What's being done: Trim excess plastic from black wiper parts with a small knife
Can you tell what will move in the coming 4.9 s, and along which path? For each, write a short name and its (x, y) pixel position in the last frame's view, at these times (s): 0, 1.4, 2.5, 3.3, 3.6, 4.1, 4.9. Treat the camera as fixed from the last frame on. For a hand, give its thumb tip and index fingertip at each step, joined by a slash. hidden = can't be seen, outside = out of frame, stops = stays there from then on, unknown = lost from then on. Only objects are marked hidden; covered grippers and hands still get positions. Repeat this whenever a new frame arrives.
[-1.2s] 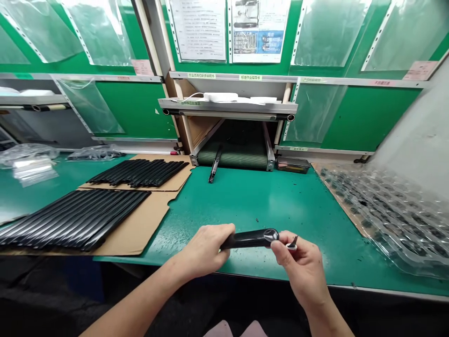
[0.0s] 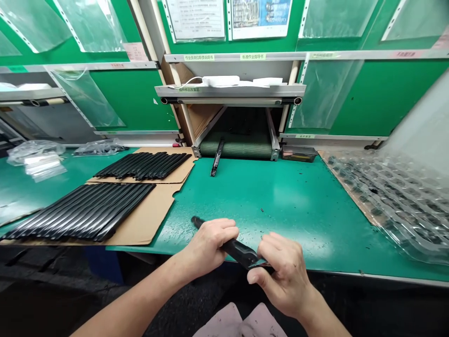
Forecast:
black plastic wiper part: (228, 243) (232, 227) (221, 227) (243, 243) (228, 234) (182, 210) (204, 213)
small pink-handled knife: (268, 265) (267, 263) (249, 271) (279, 210) (273, 238) (268, 259) (273, 260)
left hand: (223, 243)/(224, 247) (220, 212)/(220, 202) (219, 210)/(227, 211) (238, 230)/(247, 236) (236, 226)/(236, 217) (197, 229)/(204, 209) (216, 244)/(224, 220)
right hand: (250, 277)/(268, 270) (244, 256)/(250, 270) (243, 274)/(239, 262) (270, 208)/(273, 199) (261, 234)/(259, 229) (234, 263)/(236, 262) (234, 262)/(253, 280)

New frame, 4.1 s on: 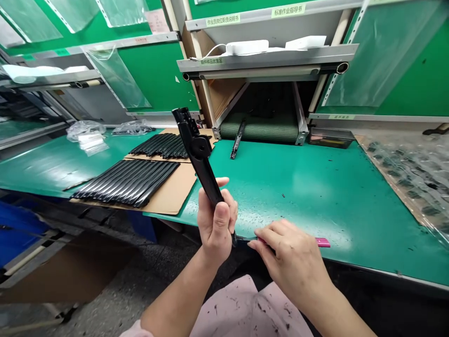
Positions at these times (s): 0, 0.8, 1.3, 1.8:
black plastic wiper part: (209, 183) (230, 188) (237, 199) (250, 222)
small pink-handled knife: (291, 242) (295, 243) (281, 255) (332, 269)
left hand: (223, 202)/(230, 185) (243, 220)/(250, 198) (241, 209)/(243, 199) (253, 231)/(255, 216)
right hand: (255, 240)/(257, 240) (255, 239)/(274, 258) (280, 253)/(275, 264) (311, 258)/(309, 264)

